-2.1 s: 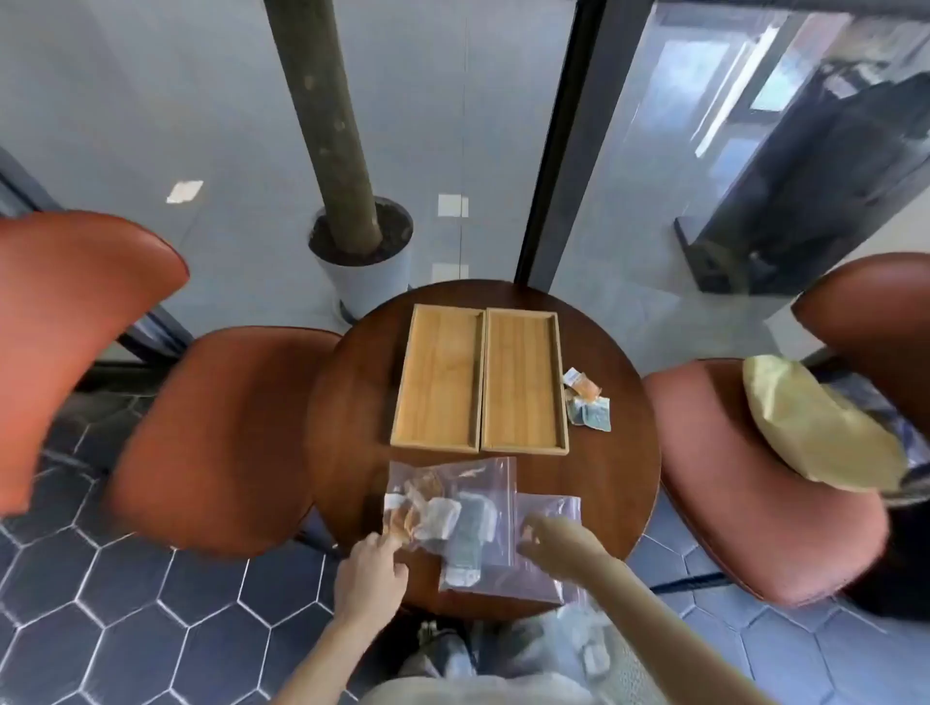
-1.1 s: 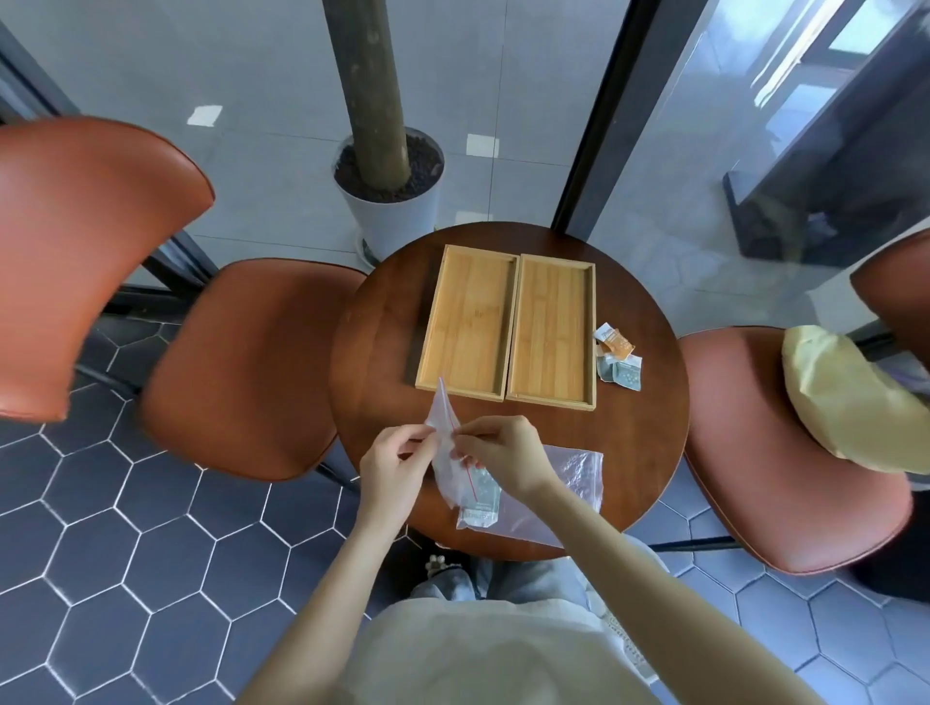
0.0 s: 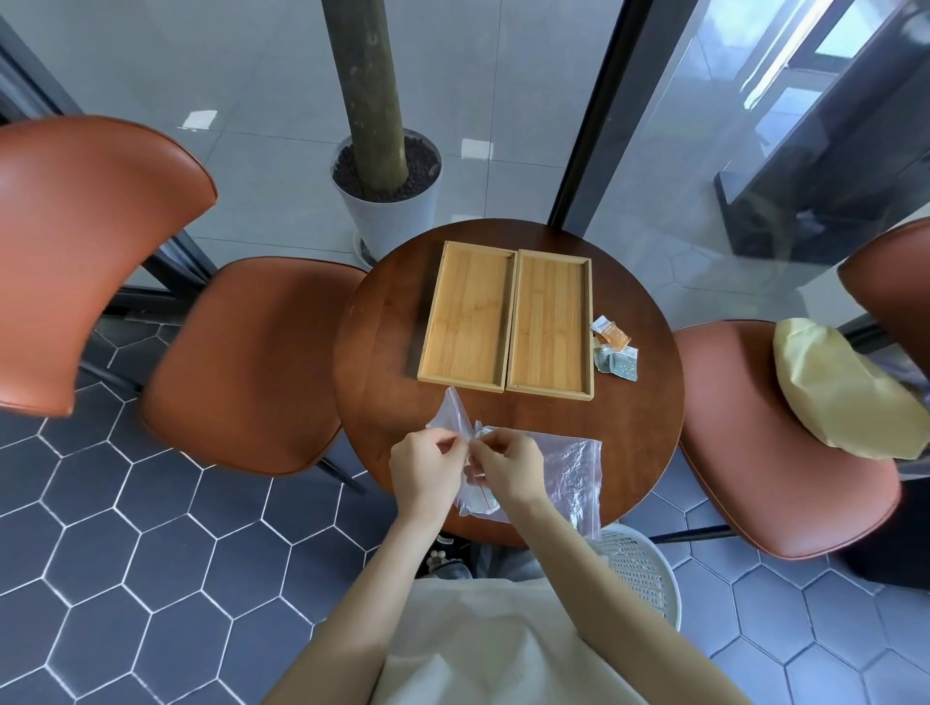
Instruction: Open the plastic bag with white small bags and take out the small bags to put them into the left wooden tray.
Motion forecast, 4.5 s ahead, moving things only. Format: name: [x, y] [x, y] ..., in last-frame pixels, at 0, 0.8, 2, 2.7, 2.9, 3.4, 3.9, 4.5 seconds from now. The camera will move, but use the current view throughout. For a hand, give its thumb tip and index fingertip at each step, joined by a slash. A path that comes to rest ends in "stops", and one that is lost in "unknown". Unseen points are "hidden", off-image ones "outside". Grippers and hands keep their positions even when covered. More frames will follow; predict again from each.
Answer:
clear zip bag (white packets): [456, 433] [463, 452] [504, 433] [494, 337] [491, 330] [481, 295] [479, 312] [464, 401]
bunch of white packets: hidden hidden [497, 467] [509, 390] [497, 369] [474, 301] stops
left hand: [459, 436]/[462, 438] [463, 434]/[429, 443] [477, 357]/[475, 362] [427, 388]/[421, 373] [446, 403]/[431, 365] [449, 413]/[436, 373] [448, 408]/[435, 374] [393, 364]/[431, 382]
right hand: [481, 448]/[472, 459] [492, 441]/[490, 431] [521, 425]/[488, 420] [514, 375]/[510, 382] [506, 352]/[504, 361] [502, 303]/[494, 302] [507, 304]/[497, 299] [538, 406]/[525, 403]

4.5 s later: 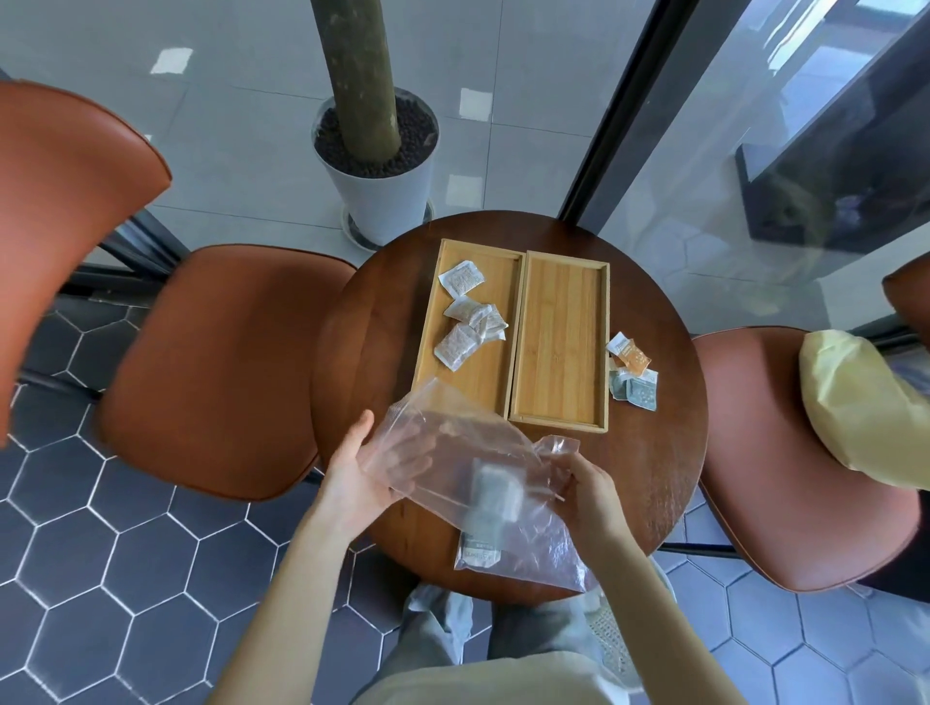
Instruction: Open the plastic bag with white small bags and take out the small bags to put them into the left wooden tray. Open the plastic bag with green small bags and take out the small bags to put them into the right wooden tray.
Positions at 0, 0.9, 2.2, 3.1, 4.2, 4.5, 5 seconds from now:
clear zip bag (white packets): [462, 458] [399, 480] [393, 468] [399, 482] stops
clear zip bag (green packets): [526, 541] [526, 541] [526, 541] [554, 522] [557, 571] [554, 582] [556, 572]
bunch of green packets: [490, 515] [490, 515] [490, 515] [489, 489] hidden hidden [528, 538]
left hand: [378, 414]/[423, 428] [342, 494]/[332, 483] [437, 497]/[443, 477] [510, 565]/[515, 507] [539, 533]/[533, 526] [534, 539]/[535, 538] [495, 543]/[490, 553]
right hand: [550, 464]/[535, 464] [460, 517]/[470, 496] [520, 544]/[509, 513] [596, 540]/[594, 546] [534, 540]/[536, 554] [539, 549]/[540, 559] [614, 526]/[608, 526]

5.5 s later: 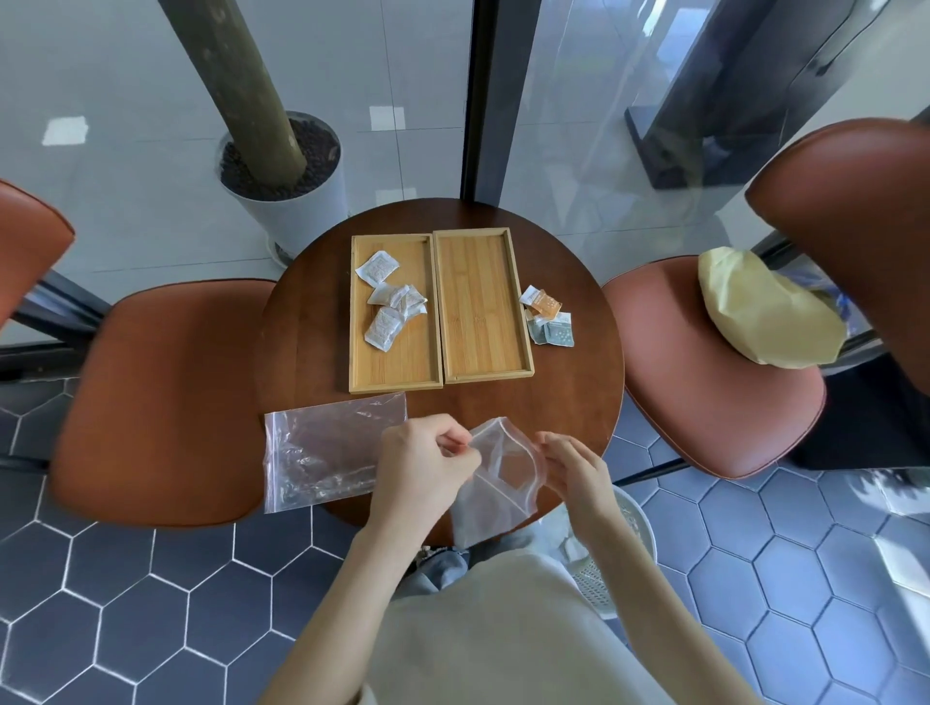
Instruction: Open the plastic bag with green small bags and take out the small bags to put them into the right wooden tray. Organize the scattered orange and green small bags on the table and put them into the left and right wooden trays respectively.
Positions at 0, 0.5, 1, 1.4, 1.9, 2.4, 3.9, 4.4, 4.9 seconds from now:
clear zip bag (green packets): [497, 480] [482, 436] [501, 366] [496, 314] [510, 290] [521, 321] [331, 449] [350, 452] [359, 459]
bunch of green packets: [493, 445] [517, 429] [537, 415] [518, 345] [488, 293] stops
left hand: [469, 450]/[474, 445] [444, 380]/[457, 377] [413, 400]/[406, 375] [424, 420]/[412, 386] [428, 422]/[415, 396] [417, 392]/[416, 380] [287, 487]/[244, 464] [317, 503]/[293, 465] [363, 398]/[354, 395]
right hand: [543, 442]/[532, 442] [515, 441]/[487, 441] [548, 388]/[539, 388] [527, 342]/[522, 342] [526, 269]/[513, 270] [562, 307]/[541, 304] [390, 469]/[380, 438] [407, 475]/[397, 438] [457, 411]/[451, 417]

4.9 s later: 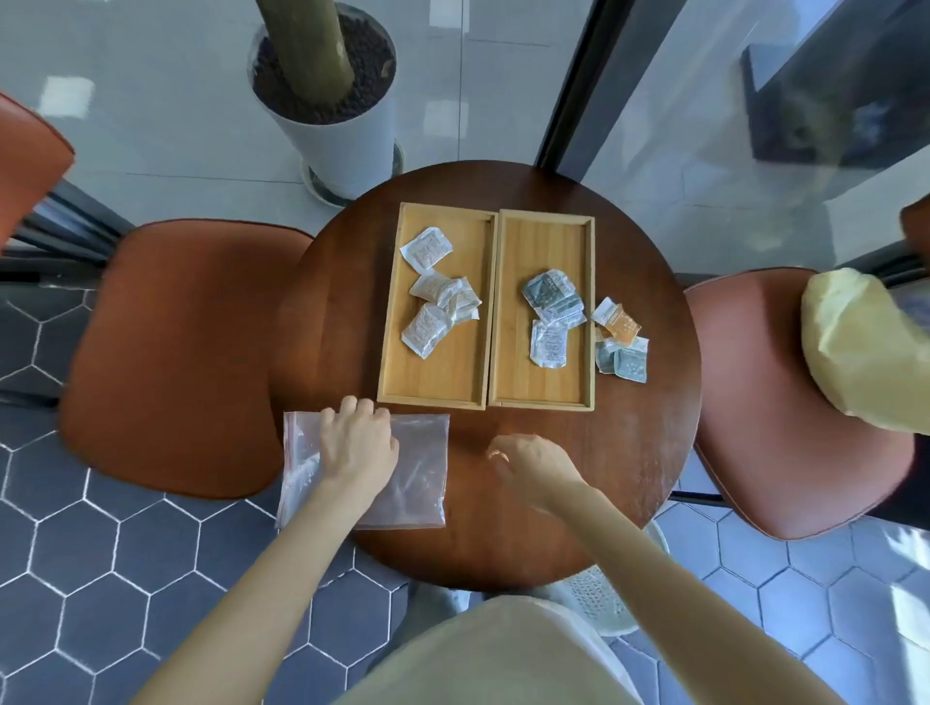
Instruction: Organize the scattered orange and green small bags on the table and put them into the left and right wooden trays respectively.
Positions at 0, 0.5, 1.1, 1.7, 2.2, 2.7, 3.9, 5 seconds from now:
small orange packet: [609, 314] [609, 314] [616, 313] [624, 312] [597, 298] [433, 369] [433, 360] [433, 360]
small orange packet: [622, 327] [622, 327] [628, 324] [628, 323] [626, 313] [472, 353] [457, 376] [457, 376]
left hand: [392, 421]/[382, 410] [556, 333]/[555, 331] [613, 315]/[637, 283] [611, 304]/[617, 296] [579, 301]/[573, 299] [419, 373]/[415, 366] [431, 346]/[416, 324] [407, 320]/[402, 305]
right hand: [499, 451]/[489, 452] [622, 365]/[608, 363] [624, 335]/[645, 317] [635, 330]/[641, 328] [643, 304]/[646, 303] [489, 339]/[488, 333] [472, 288]/[471, 282] [459, 324]/[458, 290]

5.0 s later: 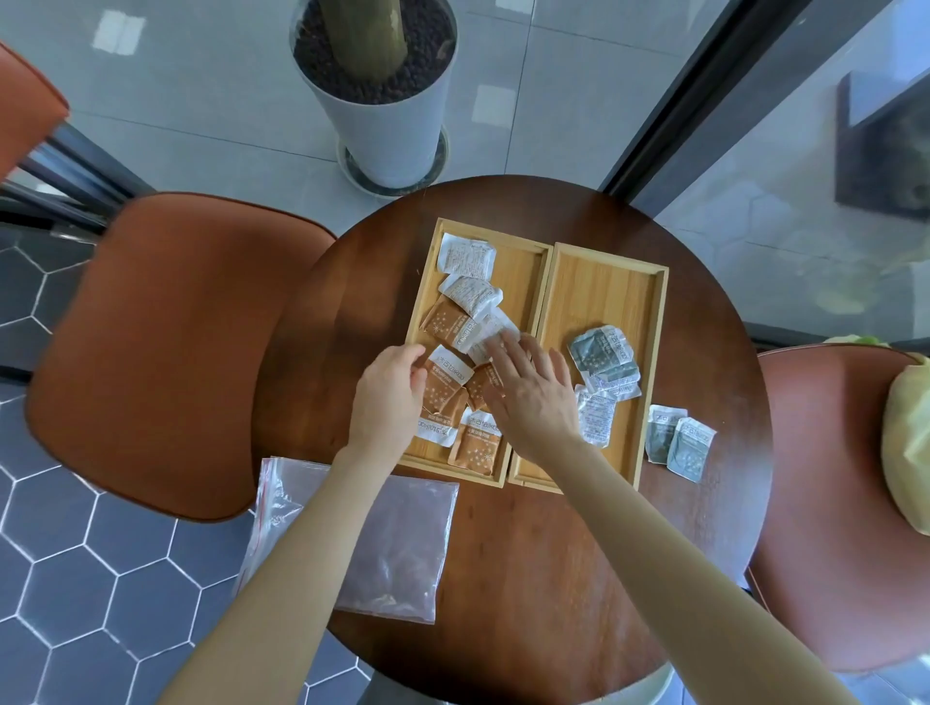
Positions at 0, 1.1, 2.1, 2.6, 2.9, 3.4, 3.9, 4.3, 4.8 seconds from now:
small green packet: [661, 435] hidden [680, 451] [629, 434] [583, 406] [555, 429] stops
small green packet: [690, 449] [690, 449] [690, 449] [703, 463] [704, 459] [696, 448] [631, 441] [602, 442] [604, 465]
left hand: [426, 366]/[423, 345] [559, 398]/[558, 397] [635, 455]/[666, 439] [624, 428]/[625, 413] [565, 419]/[574, 409] [558, 479]/[563, 458] [551, 486]/[552, 448] [552, 432]/[554, 429] [574, 418]/[585, 379]
right hand: [488, 379]/[492, 334] [629, 413]/[618, 409] [695, 486]/[689, 479] [676, 494]/[686, 485] [679, 503]/[685, 499] [733, 451]/[722, 451] [666, 431]/[647, 433] [594, 474]/[592, 475] [615, 433]/[612, 404]

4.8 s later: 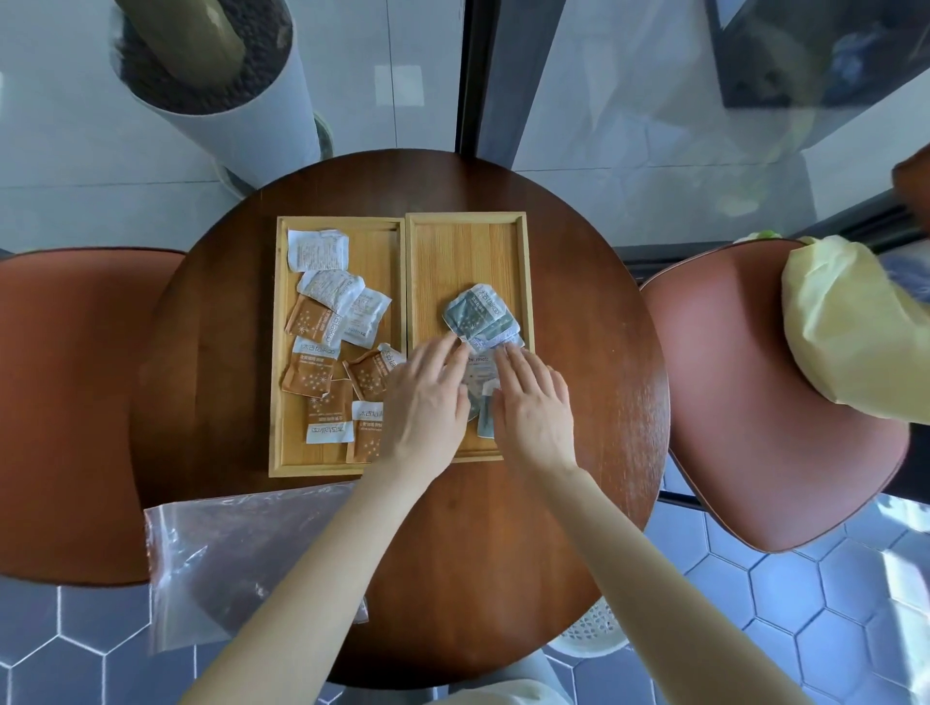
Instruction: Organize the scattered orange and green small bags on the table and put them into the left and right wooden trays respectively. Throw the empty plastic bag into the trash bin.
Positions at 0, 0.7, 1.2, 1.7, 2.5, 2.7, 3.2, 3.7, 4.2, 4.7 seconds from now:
clear zip bag (white packets): hidden hidden hidden hidden hidden hidden hidden [245, 688] [287, 639] [310, 656]
clear zip bag (green packets): [247, 564] [247, 564] [247, 564] [247, 564] [247, 564] [257, 567] [244, 580] outside [266, 704] outside
bunch of green packets: [481, 320] [463, 288] [474, 306] stops
left hand: [457, 385]/[460, 345] [481, 341]/[478, 292] [419, 377]/[421, 356] [372, 420]/[361, 384] [236, 566]/[212, 526] [198, 601]/[129, 582] [159, 625]/[169, 612] outside [197, 655]/[240, 636] [223, 680]/[244, 650]
right hand: [499, 390]/[500, 361] [484, 376]/[492, 344] [472, 390]/[480, 355] [393, 409]/[403, 372] [338, 585]/[334, 542] [340, 609]/[338, 553] [339, 593]/[316, 538] [319, 631]/[324, 561] [355, 646]/[353, 643] [411, 611]/[418, 577]

